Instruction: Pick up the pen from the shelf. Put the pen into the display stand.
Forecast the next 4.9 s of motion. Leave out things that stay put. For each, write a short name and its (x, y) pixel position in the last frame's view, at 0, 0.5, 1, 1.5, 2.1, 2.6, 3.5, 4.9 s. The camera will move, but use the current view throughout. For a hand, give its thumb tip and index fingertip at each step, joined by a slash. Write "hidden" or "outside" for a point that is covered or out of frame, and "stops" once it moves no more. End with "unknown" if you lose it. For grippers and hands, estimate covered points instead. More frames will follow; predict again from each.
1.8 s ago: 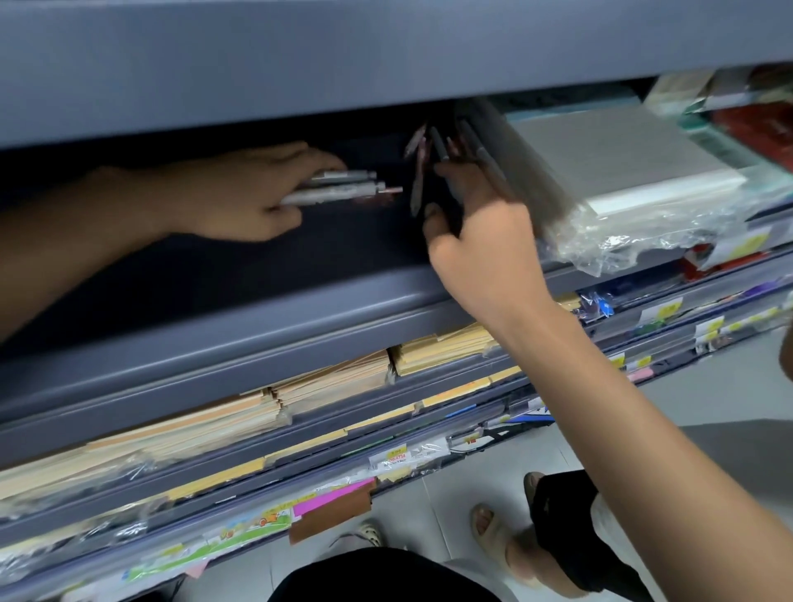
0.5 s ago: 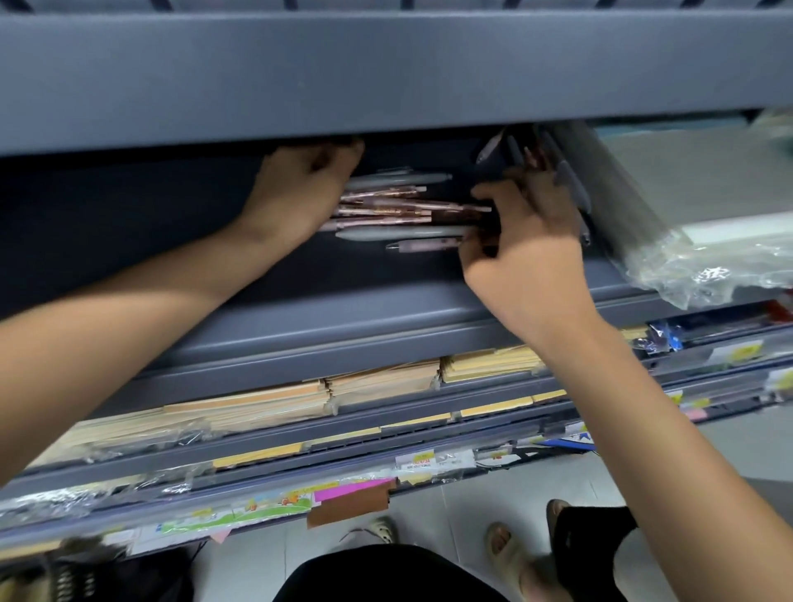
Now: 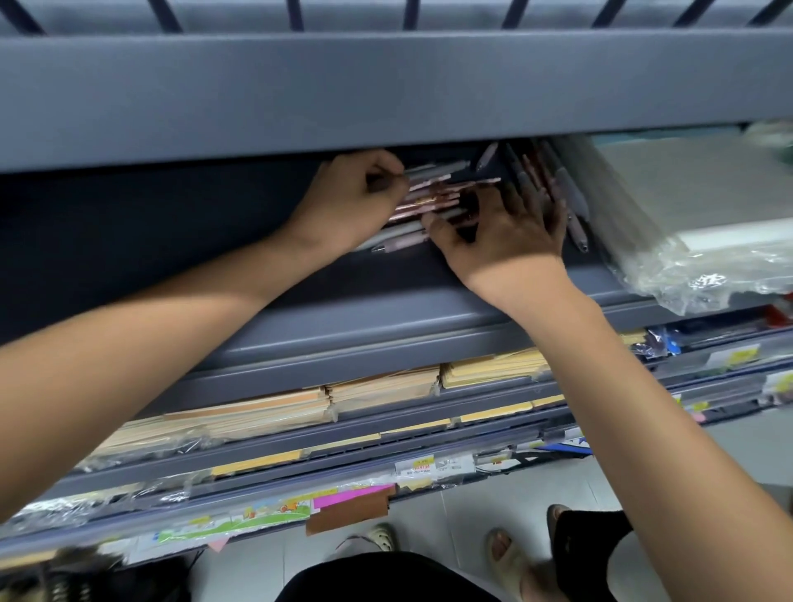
bunch of pink and grey pens: (409, 209) (414, 199) (395, 186) (400, 196) (381, 191) (387, 194) (349, 207) hidden
left hand: (398, 182)/(406, 176) (432, 227)/(422, 181) (395, 166)/(403, 175) (398, 241)/(399, 173) (394, 237)/(373, 161) (390, 232)/(376, 173) (357, 227)/(325, 244) outside
right hand: (431, 212)/(480, 191) (521, 190)/(545, 161) (434, 186)/(428, 206) (472, 165)/(475, 165) (434, 140)/(434, 137) (427, 128)/(423, 120) (487, 172)/(495, 175) outside

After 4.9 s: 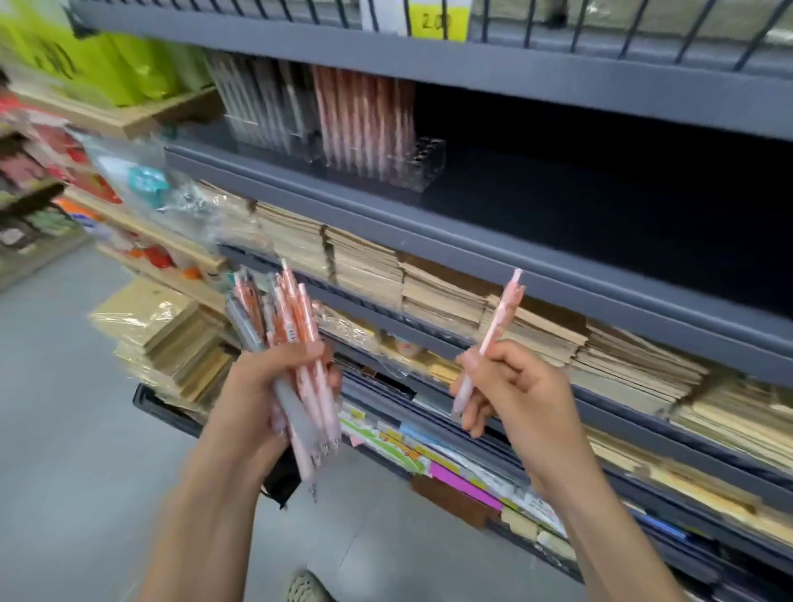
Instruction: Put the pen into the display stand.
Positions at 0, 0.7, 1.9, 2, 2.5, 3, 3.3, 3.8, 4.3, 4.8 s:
bunch of pink and grey pens: (287, 366) (194, 251) (227, 176) (225, 176) (227, 184) (236, 184) (241, 188) (227, 180) (232, 188) (235, 193)
pink patterned pen: (488, 340) (363, 170) (394, 135) (393, 134) (384, 131) stops
pink patterned pen: hidden hidden (246, 183) (243, 182) (246, 196) (340, 149) (441, 128) (422, 110) (428, 114) hidden
pink patterned pen: hidden hidden hidden hidden (241, 169) (254, 161) (268, 167) (252, 160) (260, 168) (270, 173)
left hand: (326, 358)/(324, 349) (212, 244)/(228, 239) (240, 170)/(259, 166) (237, 169)/(257, 166) (241, 183)/(261, 177) (252, 173)/(274, 172) (259, 171)/(277, 168) (254, 175)/(256, 167) (252, 174)/(265, 177) (256, 180)/(275, 178)
right hand: (467, 355)/(455, 368) (348, 184)/(353, 171) (394, 129)/(408, 144) (392, 129)/(408, 147) (255, 136)/(262, 150) (360, 131)/(354, 129) (451, 143)/(459, 125) (447, 107)/(429, 109) (438, 100)/(443, 103) (432, 103)/(444, 81)

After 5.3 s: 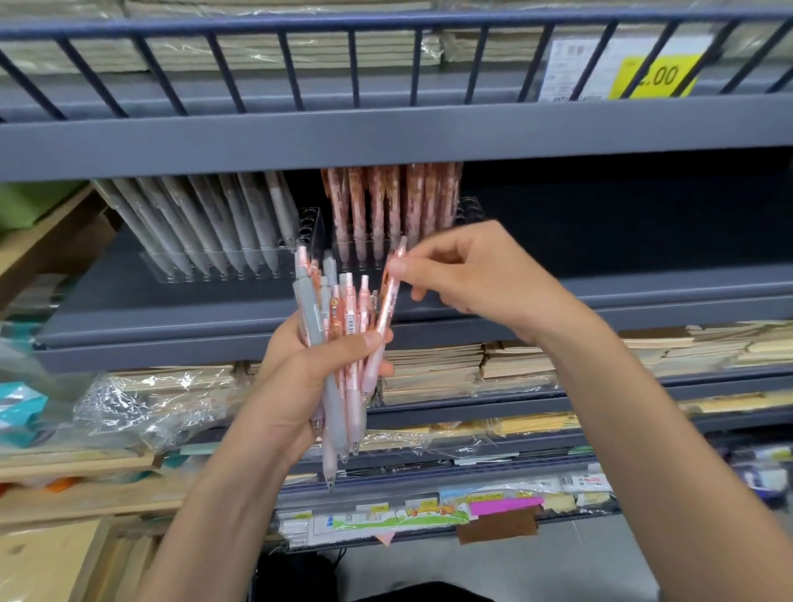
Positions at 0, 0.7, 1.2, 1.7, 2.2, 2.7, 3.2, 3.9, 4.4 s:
bunch of pink and grey pens: (335, 360) (319, 351) (307, 359) (321, 365) (319, 337) (267, 314) (280, 334) (313, 356) (350, 351)
pink patterned pen: (385, 317) (502, 179) hidden hidden hidden hidden hidden hidden hidden
pink patterned pen: hidden (346, 339) (334, 345) (361, 338) (394, 313) (485, 245) (497, 186) (469, 191) hidden
pink patterned pen: hidden hidden hidden (343, 357) (342, 330) (297, 301) (303, 322) (345, 349) (394, 343)
left hand: (378, 342)/(371, 318) (356, 338)/(360, 331) (346, 338)/(334, 322) (367, 344)/(354, 320) (348, 307)/(338, 301) (275, 265)/(280, 280) (298, 279)/(310, 294) (361, 324)/(348, 322) (396, 312)/(390, 309)
right hand: (391, 261)/(396, 283) (543, 172)/(526, 165) (476, 153)/(476, 143) (358, 278)/(364, 288) (414, 257)/(409, 268) (550, 215)/(542, 216) (545, 157)/(530, 169) (494, 155)/(496, 172) (395, 274)/(399, 281)

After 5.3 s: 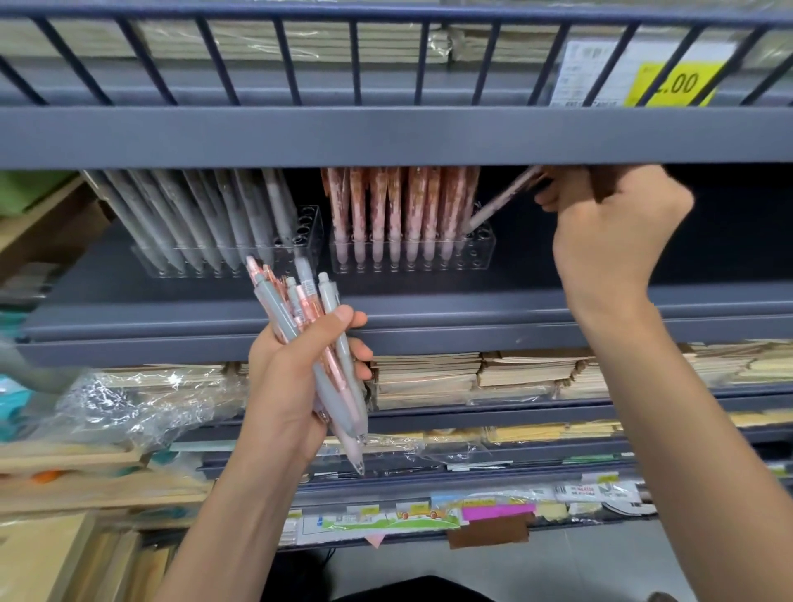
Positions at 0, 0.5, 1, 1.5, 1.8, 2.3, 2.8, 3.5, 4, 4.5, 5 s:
bunch of pink and grey pens: (315, 360) (303, 366) (300, 374) (303, 389) (271, 383) (203, 382) (152, 397) (118, 408) (133, 403) (172, 401) (247, 368)
pink patterned pen: (511, 192) (484, 203) (474, 207) stops
grey pen: (343, 348) (335, 359) (332, 365) (339, 384) (331, 364) (287, 299) (298, 203) (276, 219) (278, 217) (270, 220) (270, 220)
grey pen: hidden (304, 321) (308, 328) (322, 340) (272, 337) (208, 337) (164, 347) (141, 359) (155, 353) (198, 358) (281, 307)
left hand: (354, 314)/(350, 311) (343, 328)/(329, 323) (344, 337)/(331, 329) (361, 362)/(346, 342) (308, 351)/(295, 341) (248, 348)/(233, 347) (188, 345)/(175, 354) (171, 365)/(138, 363) (170, 356)/(163, 356) (212, 368)/(203, 354) (250, 317)/(248, 319)
right hand: (572, 154)/(549, 183) (514, 154)/(505, 179) (499, 149)/(502, 168) (335, 323)/(339, 322) (334, 289)/(337, 301) (283, 295)/(284, 278) (300, 209)/(301, 208) (269, 208)/(285, 201) (277, 212)/(288, 213) (193, 302)/(201, 306) (288, 267)/(279, 267)

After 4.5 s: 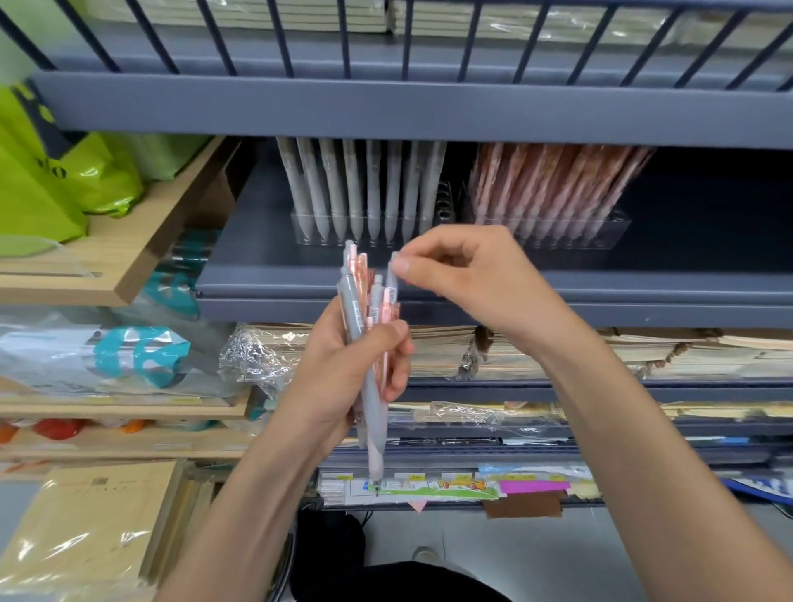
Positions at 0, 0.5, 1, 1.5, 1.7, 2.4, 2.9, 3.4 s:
bunch of pink and grey pens: (367, 354) (415, 329) (373, 287) (316, 266) (314, 265) (283, 260) (302, 288) (353, 322)
grey pen: (390, 317) (456, 275) (559, 187) (480, 165) (459, 164) (442, 168) hidden hidden
left hand: (405, 326)/(387, 314) (418, 283)/(416, 285) (388, 245)/(374, 252) (323, 225)/(317, 231) (327, 225)/(316, 223) (302, 231)/(293, 221) (317, 240)/(297, 241) (394, 279)/(369, 278)
right hand: (392, 265)/(393, 270) (468, 238)/(456, 237) (588, 187)/(613, 167) (485, 173)/(485, 168) (465, 155)/(462, 158) (452, 155)/(450, 172) (446, 152)/(448, 148) (422, 178)/(418, 193)

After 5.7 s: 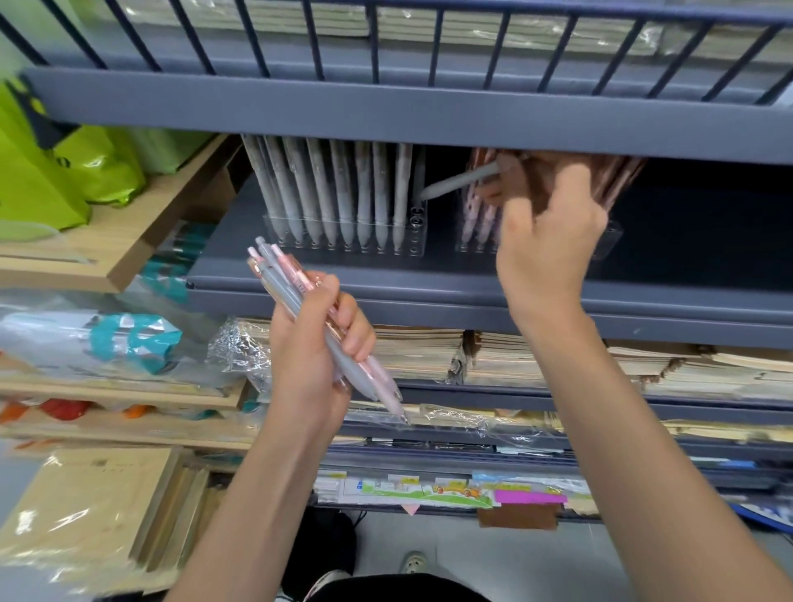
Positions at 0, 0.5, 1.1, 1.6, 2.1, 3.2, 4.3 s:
bunch of pink and grey pens: (325, 325) (325, 333) (338, 330) (395, 336) (472, 337) (485, 331) (463, 313)
grey pen: (473, 176) (448, 179) (420, 183) stops
pink patterned pen: hidden (351, 335) (361, 339) (432, 310) (587, 248) hidden hidden
pink patterned pen: hidden (324, 308) (344, 311) (410, 312) (488, 306) (512, 293) (560, 297)
left hand: (339, 277)/(326, 298) (363, 292)/(361, 300) (387, 313)/(374, 312) (439, 307)/(436, 301) (516, 301)/(497, 302) (519, 292)/(517, 290) (463, 282)/(479, 289)

